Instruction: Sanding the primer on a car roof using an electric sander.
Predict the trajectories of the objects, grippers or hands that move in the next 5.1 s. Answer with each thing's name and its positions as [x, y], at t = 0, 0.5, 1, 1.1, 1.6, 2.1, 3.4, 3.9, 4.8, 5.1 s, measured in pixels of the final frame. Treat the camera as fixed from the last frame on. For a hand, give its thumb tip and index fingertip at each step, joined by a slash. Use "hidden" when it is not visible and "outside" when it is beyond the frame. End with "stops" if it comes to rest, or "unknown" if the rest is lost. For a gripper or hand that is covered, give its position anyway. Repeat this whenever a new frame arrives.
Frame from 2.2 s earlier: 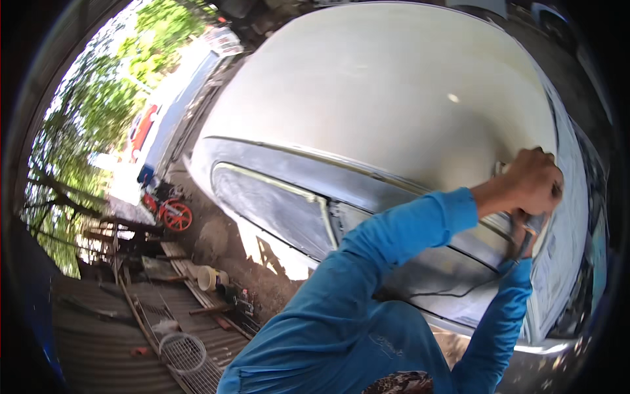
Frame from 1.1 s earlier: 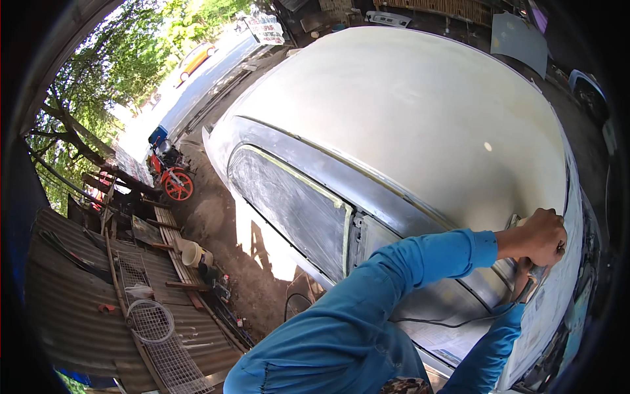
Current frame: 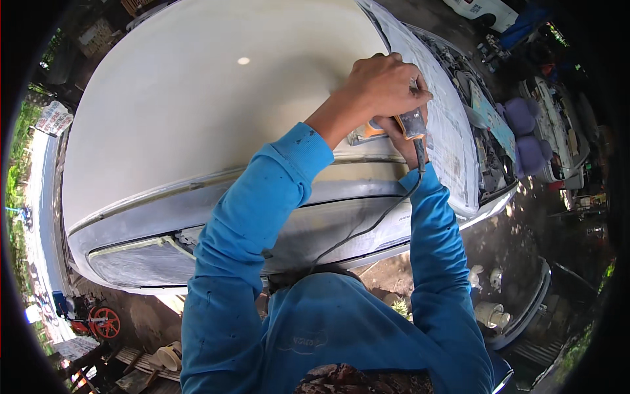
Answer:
orange and grey electric sander: [392, 113] [377, 124] [279, 102] [277, 98] [300, 85] [229, 73] [321, 17] [334, 17] [344, 13] [342, 11]
left hand: [421, 96]/[416, 87] [406, 107]/[404, 99] [296, 61]/[293, 54] [293, 56]/[289, 49] [332, 61]/[326, 52] [242, 48]/[243, 37] outside outside outside outside
right hand: [371, 115]/[401, 83] [352, 130]/[386, 95] [260, 106]/[289, 43] [257, 104]/[283, 41] [292, 102]/[307, 67] [321, 70]/[328, 51] [294, 108]/[293, 95] [301, 107]/[306, 103] [304, 111]/[309, 100] [306, 107]/[309, 97]

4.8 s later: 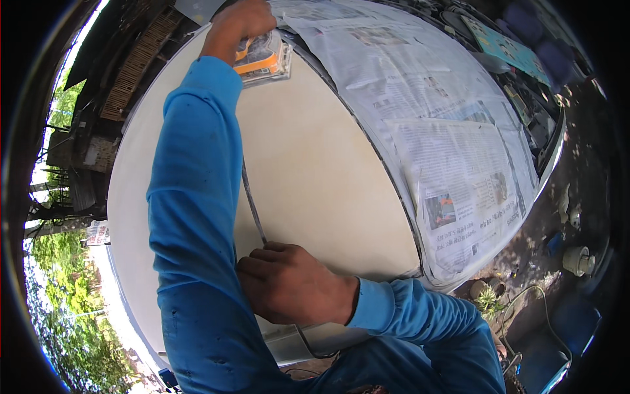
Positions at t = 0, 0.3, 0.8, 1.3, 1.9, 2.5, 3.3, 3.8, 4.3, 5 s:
orange and grey electric sander: [261, 54] [259, 52] [255, 58] [262, 52] [266, 54] [275, 58] [273, 64] [282, 94] [285, 127] [354, 124]
left hand: [264, 21]/[257, 23] [261, 22]/[254, 21] [264, 27]/[257, 28] [272, 23]/[261, 23] [273, 22]/[261, 25] [279, 24]/[273, 26] [283, 20]/[276, 21] [285, 40]/[281, 35] [309, 48]/[284, 29] [390, 88]/[360, 88]
right hand: [255, 296]/[251, 284] [251, 296]/[248, 285] [250, 297]/[247, 287] [250, 297]/[255, 289] [249, 295]/[256, 288] [255, 300]/[250, 288] [259, 82]/[290, 27] [282, 95]/[294, 60] [275, 129]/[274, 60] [379, 118]/[380, 89]

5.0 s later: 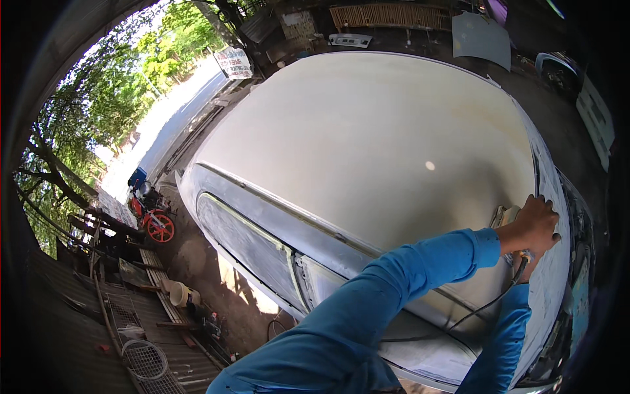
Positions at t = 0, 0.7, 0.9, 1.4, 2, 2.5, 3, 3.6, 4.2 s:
orange and grey electric sander: [516, 234] [511, 250] [519, 228] [515, 197] [493, 267] [506, 212] [509, 208] [481, 270] [504, 213]
left hand: [553, 239]/[544, 226] [547, 261]/[541, 246] [552, 231]/[544, 221] [549, 193]/[542, 185] [534, 276]/[528, 257] [544, 204]/[538, 196] [542, 191]/[539, 184] [524, 262]/[518, 251] [542, 197]/[536, 191]
right hand: [517, 247]/[532, 236] [494, 237]/[510, 218] [504, 219]/[516, 200] [507, 187]/[520, 172] [488, 264]/[509, 253] [501, 206]/[520, 195] [496, 196]/[519, 178] [475, 255]/[503, 235] [497, 200]/[516, 183]

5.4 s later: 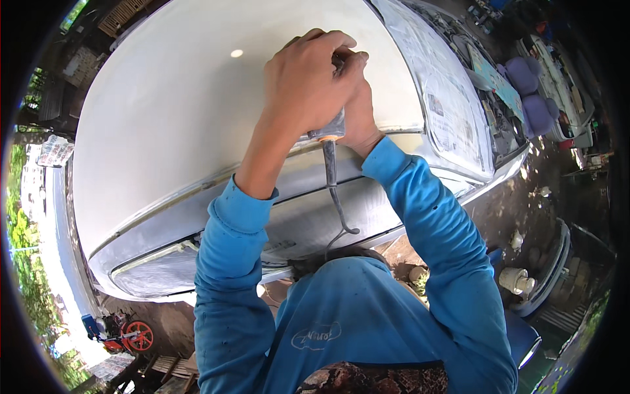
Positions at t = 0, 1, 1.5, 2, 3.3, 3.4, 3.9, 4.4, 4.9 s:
orange and grey electric sander: [323, 108] [278, 122] [215, 138] [363, 106] [358, 95] [371, 95] [399, 102] stops
left hand: [359, 58]/[349, 47] [288, 61]/[283, 49] [218, 82]/[218, 71] [398, 67]/[387, 55] [373, 73]/[372, 63] [387, 76]/[382, 66] [421, 83]/[413, 76] [428, 74]/[413, 67] [428, 71]/[415, 67]
right hand: [300, 99]/[327, 53] [259, 116]/[270, 71] [214, 134]/[215, 94] [340, 96]/[366, 62] [417, 156]/[426, 147] [413, 156]/[422, 146] [410, 155]/[418, 146] [392, 152]/[413, 127] [389, 158]/[395, 141]

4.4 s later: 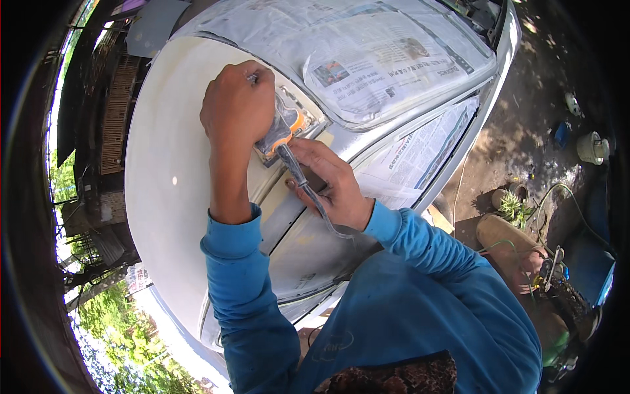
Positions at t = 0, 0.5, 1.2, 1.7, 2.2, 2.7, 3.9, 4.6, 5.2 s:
orange and grey electric sander: [279, 120] [281, 114] [282, 113] [272, 114] [259, 125] [257, 120] [268, 111] [275, 119] [282, 135]
left hand: [268, 73]/[261, 76] [270, 67]/[267, 70] [272, 67]/[271, 70] [267, 71]/[262, 67] [289, 144]/[245, 87] [286, 121]/[221, 81] [292, 112]/[230, 72] [302, 125]/[240, 75] [313, 145]/[246, 89]
right hand: [296, 183]/[290, 149] [310, 181]/[299, 165] [306, 181]/[295, 158] [275, 157]/[282, 102] [286, 162]/[277, 114] [316, 146]/[298, 103] [400, 88]/[399, 78] stops

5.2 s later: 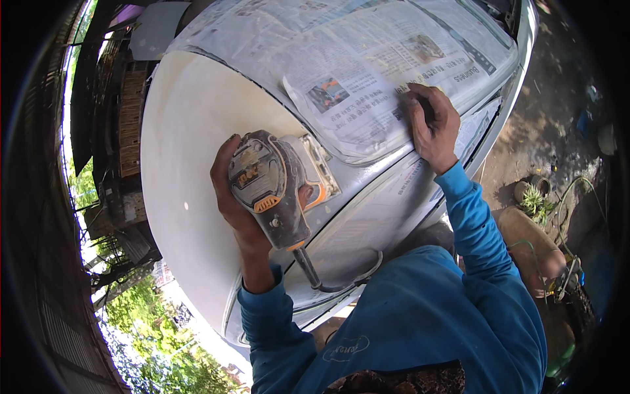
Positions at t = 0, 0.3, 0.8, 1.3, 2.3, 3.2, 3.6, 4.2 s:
orange and grey electric sander: [276, 182] [267, 171] [256, 192] [248, 158] [262, 170] [251, 204] [250, 167] [274, 183]
left hand: [311, 186]/[231, 136] [299, 171]/[222, 125] [287, 189]/[208, 152] [280, 159]/[210, 117] [294, 170]/[219, 133] [283, 201]/[202, 179] [281, 162]/[205, 136] [307, 175]/[221, 162]

